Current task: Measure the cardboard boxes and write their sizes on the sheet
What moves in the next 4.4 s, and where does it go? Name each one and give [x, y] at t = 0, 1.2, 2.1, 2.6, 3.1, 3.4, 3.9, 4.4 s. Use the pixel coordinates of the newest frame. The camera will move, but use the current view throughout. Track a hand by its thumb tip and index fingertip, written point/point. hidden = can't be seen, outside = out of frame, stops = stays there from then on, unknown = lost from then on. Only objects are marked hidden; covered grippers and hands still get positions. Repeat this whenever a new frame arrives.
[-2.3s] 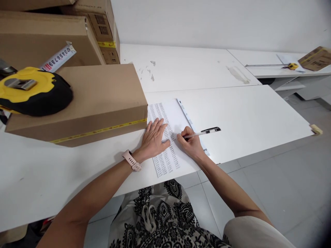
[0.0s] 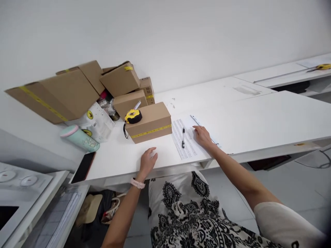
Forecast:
yellow and black tape measure: [133, 116] [122, 131] [116, 126] [145, 118] [140, 122] [118, 131] [99, 144] [90, 143]
cardboard box with yellow tape: [149, 122] [149, 122] [155, 130] stops
left hand: [158, 151]/[157, 148] [116, 132]/[118, 125] [112, 122]/[117, 121] [144, 111]/[147, 116] [137, 115]/[141, 120] [113, 124]/[118, 128] [92, 139]/[98, 142] [83, 139]/[91, 140]
right hand: [198, 132]/[192, 128] [178, 127]/[175, 122] [181, 131]/[180, 127] [188, 123]/[186, 120] [158, 106]/[158, 113] [157, 110]/[158, 115] [157, 111]/[158, 116] [163, 98]/[161, 100]

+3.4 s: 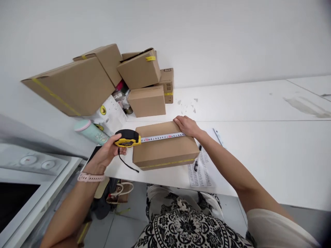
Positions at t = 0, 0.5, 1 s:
yellow and black tape measure: [127, 138] [107, 148] [96, 151]
left hand: [123, 134]/[128, 137] [100, 145]/[106, 146] [89, 152]/[98, 148]
right hand: [176, 119]/[175, 123] [175, 119]/[175, 124] [188, 110]/[183, 109]

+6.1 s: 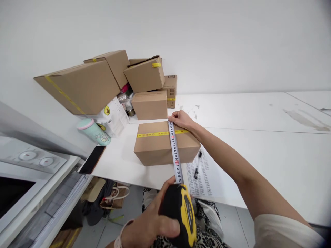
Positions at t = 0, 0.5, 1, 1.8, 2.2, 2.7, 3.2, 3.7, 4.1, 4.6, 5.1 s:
yellow and black tape measure: [178, 214] [175, 167] [156, 154] [136, 139] [151, 141] [148, 135] [148, 125] stops
black and clear pen: [198, 165] [198, 165] [198, 165] [198, 165] [203, 163] [241, 170] [248, 181] [230, 175] [232, 169] [229, 166] [228, 167]
left hand: [177, 233]/[181, 179] [175, 169]/[180, 159] unknown
right hand: [167, 118]/[173, 122] [166, 116]/[171, 121] [201, 152]/[198, 141] [198, 142]/[200, 146] [202, 160]/[197, 157] [233, 165]/[239, 167] [243, 174]/[243, 167] [211, 165]/[214, 167] [212, 163]/[215, 166] [210, 164]/[215, 169] [209, 164]/[215, 170]

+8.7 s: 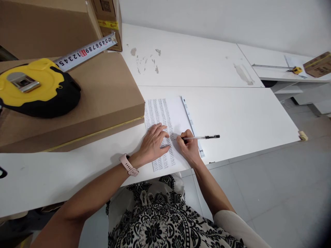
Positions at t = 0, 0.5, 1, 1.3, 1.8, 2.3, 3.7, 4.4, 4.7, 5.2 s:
yellow and black tape measure: [37, 88] [37, 88] [37, 88] [37, 88] [37, 88] [29, 86] hidden outside outside outside
cardboard box with yellow tape: [72, 104] [72, 104] [72, 104] [72, 104] [72, 104] [72, 104] [129, 140] [119, 143] stops
black and clear pen: [199, 138] [199, 137] [199, 137] [205, 139] [234, 210] stops
left hand: [167, 145]/[168, 138] [167, 145]/[168, 139] [167, 145]/[168, 139] [167, 145]/[168, 139] [154, 146]/[155, 141] [61, 102]/outside unknown
right hand: [177, 137]/[183, 141] [178, 137]/[183, 140] [178, 137]/[183, 141] [181, 134]/[184, 137] [184, 133]/[179, 121] [180, 131]/[176, 126] [170, 102]/[157, 97] [167, 108]/[153, 102] [173, 108]/[157, 99] [171, 109]/[155, 100]

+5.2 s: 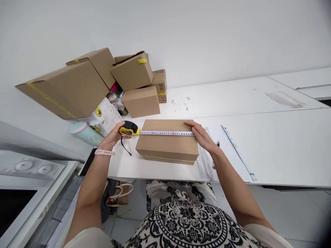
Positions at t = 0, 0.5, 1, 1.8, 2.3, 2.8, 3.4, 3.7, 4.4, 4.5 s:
yellow and black tape measure: [129, 129] [122, 130] [157, 190] [160, 190] [161, 196] [133, 181] [121, 161] [131, 176] [177, 202] [181, 204]
left hand: [126, 122]/[129, 126] [117, 125]/[123, 125] [150, 197]/[166, 170] [155, 187]/[167, 174] [155, 196]/[168, 179] [133, 185]/[138, 163] [113, 170]/[123, 146] [120, 185]/[135, 153] [171, 198]/[189, 195] [177, 203]/[189, 190]
right hand: [192, 127]/[185, 123] [197, 120]/[195, 119] [172, 110]/[174, 112] [172, 118]/[173, 120] [171, 121]/[175, 122] [209, 115]/[205, 117] [199, 143]/[201, 126] [195, 126]/[195, 116] [175, 113]/[175, 117] [174, 116]/[173, 118]

